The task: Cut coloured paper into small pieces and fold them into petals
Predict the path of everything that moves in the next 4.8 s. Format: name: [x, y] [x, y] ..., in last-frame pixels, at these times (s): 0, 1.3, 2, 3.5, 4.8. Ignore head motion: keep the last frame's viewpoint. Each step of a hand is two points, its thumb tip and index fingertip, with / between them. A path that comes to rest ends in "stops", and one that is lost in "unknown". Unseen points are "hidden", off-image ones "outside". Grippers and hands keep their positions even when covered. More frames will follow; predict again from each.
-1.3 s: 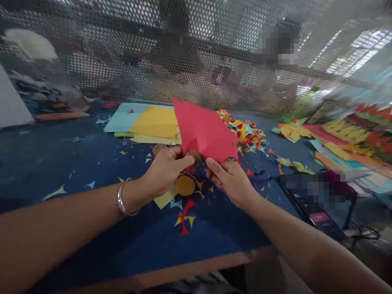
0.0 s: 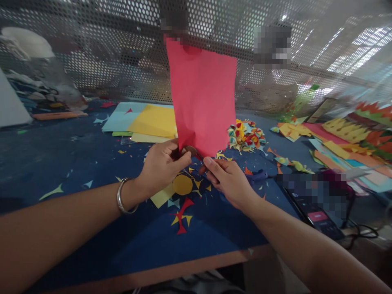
red paper sheet: [202, 98] [197, 132] [205, 121] [205, 140] [204, 141]
brown cardboard disc: [189, 152] [193, 161] [202, 164] [198, 163] [198, 162]
thread snips with dark red handles: [202, 163] [213, 157] [216, 154] [215, 158] [208, 165]
left hand: [189, 155]/[191, 156] [199, 165]/[198, 163] [210, 165]/[205, 159] [207, 162]/[199, 160] [203, 160]/[199, 164]
right hand: [204, 156]/[202, 174] [205, 161]/[215, 173] [206, 161]/[206, 167] [206, 161]/[206, 167] [209, 157]/[210, 177]

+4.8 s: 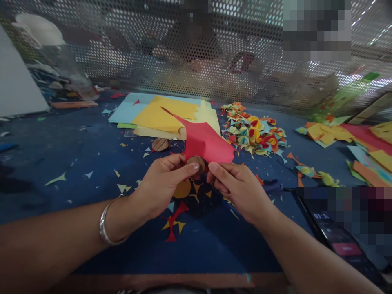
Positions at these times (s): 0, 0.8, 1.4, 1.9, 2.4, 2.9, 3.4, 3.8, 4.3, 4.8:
red paper sheet: [206, 141] [205, 141] [205, 143] [214, 146] [221, 147] [222, 140] [217, 146] [216, 145] [214, 147] [208, 145]
brown cardboard disc: [196, 166] [197, 168] [197, 169] [195, 167] [195, 167] [194, 168] [195, 167] [196, 170] [196, 173] [196, 174]
left hand: [202, 164]/[198, 168] [204, 166]/[199, 168] [205, 167]/[201, 169] [205, 167]/[202, 168] [205, 170]/[203, 167] [206, 170]/[204, 167] [205, 172]/[199, 172] [207, 177]/[200, 175] [206, 180]/[194, 184] [204, 182]/[197, 186]
right hand: [209, 162]/[210, 183] [209, 161]/[211, 183] [209, 162]/[214, 185] [210, 164]/[214, 185] [211, 166]/[217, 186] [212, 167]/[219, 187] [212, 168]/[221, 187] [212, 169]/[223, 187] [211, 172]/[229, 189] [210, 172]/[225, 189]

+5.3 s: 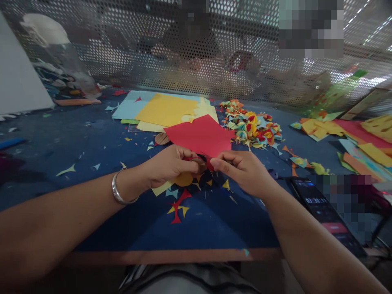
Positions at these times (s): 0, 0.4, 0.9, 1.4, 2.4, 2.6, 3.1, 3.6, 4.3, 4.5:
brown cardboard disc: [199, 166] [185, 153] [209, 176] [219, 190] [216, 191] [215, 191] [212, 191] [210, 189] [209, 186] [208, 184]
thread snips with dark red handles: [212, 166] [227, 191] [239, 203] [243, 194] [230, 199] [228, 198] [226, 197] stops
left hand: [203, 171]/[205, 172] [192, 147]/[190, 149] [215, 184]/[215, 164] [229, 202]/[219, 187] [226, 195]/[215, 195] [227, 196]/[215, 195] [222, 197]/[214, 198] [219, 198]/[213, 199] [210, 197]/[212, 195] [209, 196]/[212, 193]
right hand: [210, 161]/[221, 176] [213, 197]/[225, 197] [231, 205]/[233, 204] [230, 194]/[230, 206] [231, 192]/[227, 209] [231, 193]/[227, 210] [230, 195]/[228, 214] stops

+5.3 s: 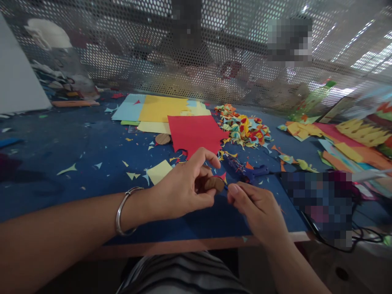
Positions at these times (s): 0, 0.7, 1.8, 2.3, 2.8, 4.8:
brown cardboard disc: [214, 185] [216, 178] [216, 187] [215, 192] [212, 195] [195, 144]
thread snips with dark red handles: [227, 188] [229, 188] [228, 187] [225, 186] [223, 185] [233, 202]
left hand: [214, 194]/[218, 171] [213, 186]/[220, 165] [216, 196]/[220, 172] [211, 200]/[223, 175] [210, 205]/[225, 177] [203, 147]/[197, 151]
right hand: [229, 185]/[231, 208] [232, 186]/[234, 210] [231, 185]/[234, 211] [228, 189]/[232, 210] [224, 190]/[232, 213] [331, 205]/[329, 203]

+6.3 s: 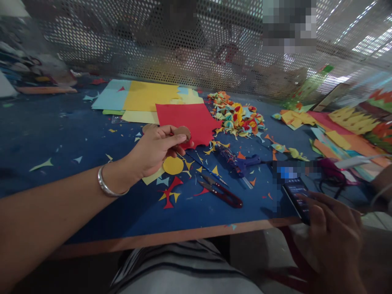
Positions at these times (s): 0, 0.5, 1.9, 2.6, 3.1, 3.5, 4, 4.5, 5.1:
right hand: [311, 206]/[298, 197] [322, 209]/[307, 197] [329, 216]/[310, 204] [328, 218]/[309, 206] [325, 217]/[308, 205] [322, 215]/[308, 206] [322, 215]/[307, 207] [322, 214]/[308, 207] [333, 218]/[315, 207]

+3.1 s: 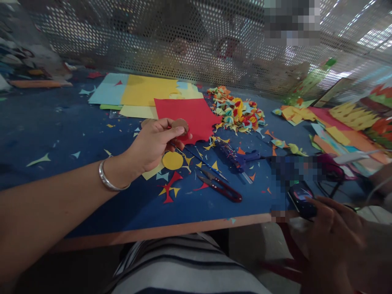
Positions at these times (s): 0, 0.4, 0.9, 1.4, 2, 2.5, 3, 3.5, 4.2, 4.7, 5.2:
brown cardboard disc: [180, 127] [181, 127] [184, 128] [185, 129] [185, 128] [193, 146] [194, 151] hidden hidden hidden hidden
yellow paper circle: [173, 160] [173, 160] [173, 160] [173, 160] [173, 160] [173, 160] [173, 160] [173, 160] [176, 158] [182, 157] [178, 153]
red paper circle: hidden hidden [186, 141] [184, 143] [184, 143] [195, 157] [191, 168] [186, 179] stops
left hand: [187, 129]/[185, 132] [188, 130]/[185, 134] [191, 131]/[182, 141] [191, 130]/[185, 142] [190, 130]/[184, 142] [197, 151]/[191, 151] [197, 158]/[193, 156] [176, 146]/[165, 143] [175, 156]/[179, 148] [184, 163]/[186, 157] [190, 159]/[187, 161]
right hand: [322, 211]/[306, 200] [320, 209]/[305, 200] [319, 208]/[305, 201] [320, 207]/[306, 201] [330, 211]/[313, 201] [287, 195]/[282, 193] [219, 185]/[225, 180] [224, 182]/[226, 185] [225, 181]/[227, 182] [194, 168]/[192, 166] [193, 157]/[192, 161]

